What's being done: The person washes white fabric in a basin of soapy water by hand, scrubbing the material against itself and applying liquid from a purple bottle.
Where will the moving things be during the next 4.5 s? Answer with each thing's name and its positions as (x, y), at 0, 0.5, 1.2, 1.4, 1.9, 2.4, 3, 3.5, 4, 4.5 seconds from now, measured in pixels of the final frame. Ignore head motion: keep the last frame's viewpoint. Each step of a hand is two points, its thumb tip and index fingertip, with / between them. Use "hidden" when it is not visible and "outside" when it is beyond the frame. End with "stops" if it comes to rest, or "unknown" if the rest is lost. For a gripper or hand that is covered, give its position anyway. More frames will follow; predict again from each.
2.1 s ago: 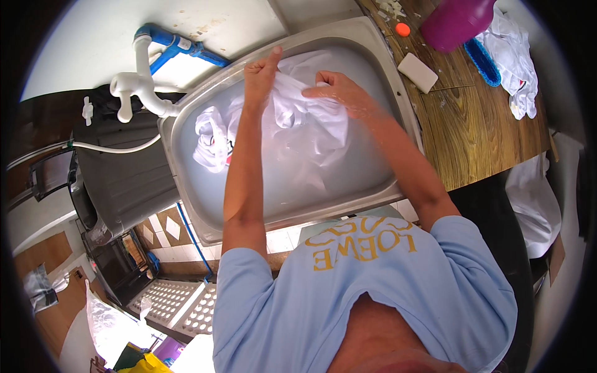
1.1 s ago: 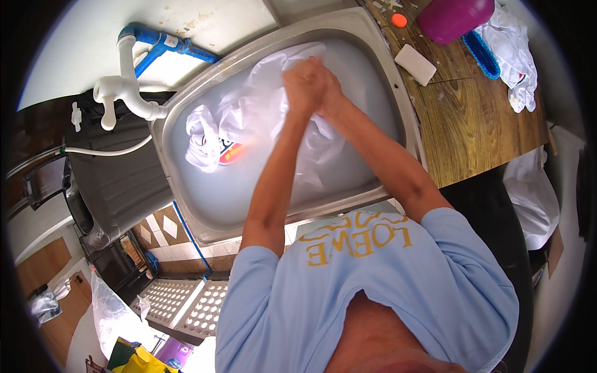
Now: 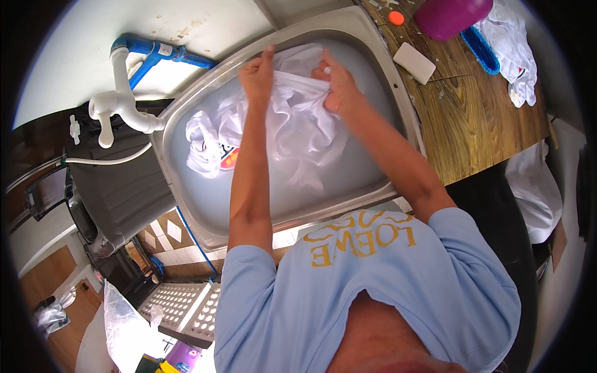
left hand: (273, 51)/(272, 75) (300, 87)/(293, 80) (331, 64)/(324, 77) (319, 56)/(313, 69) (228, 77)/(240, 97) (227, 95)/(230, 103) (256, 99)/(254, 101) (258, 82)/(264, 80) (291, 67)/(303, 75) (323, 62)/(317, 74)
right hand: (321, 50)/(325, 70) (320, 74)/(327, 59) (316, 59)/(300, 65) (324, 56)/(312, 65) (322, 80)/(323, 78) (327, 79)/(321, 78) (333, 82)/(322, 76) (330, 80)/(328, 78) (322, 66)/(320, 69) (328, 59)/(307, 68)

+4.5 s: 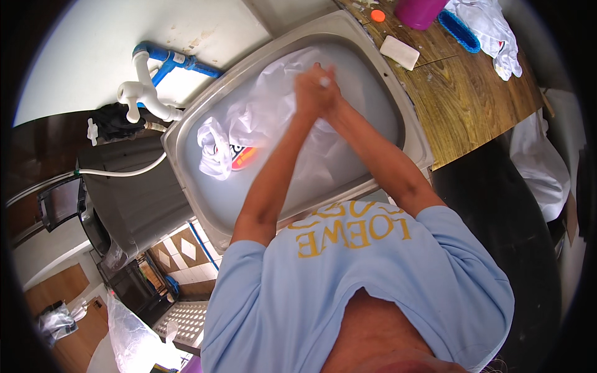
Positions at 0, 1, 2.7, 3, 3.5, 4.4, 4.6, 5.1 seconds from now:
white shirt with colorful logo: (297, 112) (299, 122) (298, 117) (312, 107) (312, 99) (316, 109) (314, 109) (330, 101)
left hand: (313, 65)/(309, 76) (299, 62)/(298, 74) (278, 50)/(277, 70) (295, 83)/(290, 79) (287, 88)/(287, 82) (304, 48)/(295, 68) (306, 37)/(290, 50) (290, 140)/(276, 134)
right hand: (317, 62)/(300, 72) (315, 58)/(307, 72) (306, 86)/(307, 86) (325, 71)/(328, 68) (346, 46)/(329, 50) (314, 52)/(310, 61) (310, 73)/(319, 73) (330, 3)/(334, 28)

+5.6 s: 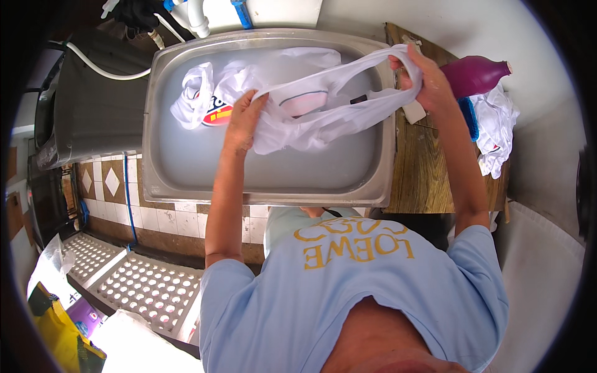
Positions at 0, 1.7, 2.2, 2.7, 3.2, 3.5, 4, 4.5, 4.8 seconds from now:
white shirt with colorful logo: (317, 107) (359, 90) (346, 69) (328, 44) (313, 111) (301, 122) (309, 115) stops
left hand: (264, 92)/(270, 92) (316, 26)/(329, 16) unknown
right hand: (414, 44)/(393, 55) (476, 2)/(445, 2) unknown

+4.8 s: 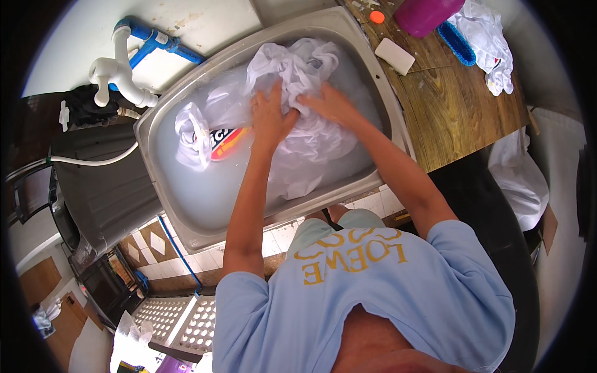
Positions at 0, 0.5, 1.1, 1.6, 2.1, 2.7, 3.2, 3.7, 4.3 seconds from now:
white shirt with colorful logo: (300, 112) (292, 113) (310, 106) (309, 106) (300, 96) (305, 91) (297, 90) (302, 83) (298, 89)
left hand: (289, 105)/(276, 85) (312, 68)/(303, 71) (305, 104)/(283, 78) (306, 120)/(294, 92) (309, 77)/(300, 71) (312, 133)/(293, 97) (294, 99)/(294, 87) (323, 91)/(318, 96) (312, 103)/(306, 75)
right hand: (302, 96)/(318, 85) (308, 61)/(296, 57) (327, 101)/(337, 89) (327, 70)/(315, 75) (316, 72)/(303, 72) (318, 117)/(325, 104) (316, 75)/(303, 78) (310, 81)/(298, 84) (326, 80)/(332, 76)

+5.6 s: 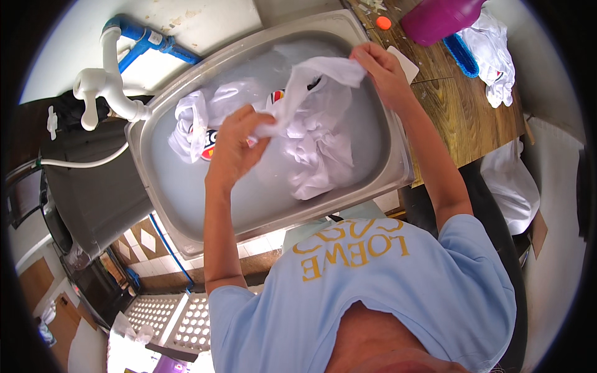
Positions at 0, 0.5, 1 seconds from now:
white shirt with colorful logo: (315, 121) (316, 135) (316, 113)
left hand: (275, 133)/(272, 120) (267, 147)/(256, 139) (212, 125)/(212, 121)
right hand: (355, 55)/(348, 59) (365, 123)/(357, 108) (385, 55)/(363, 24)

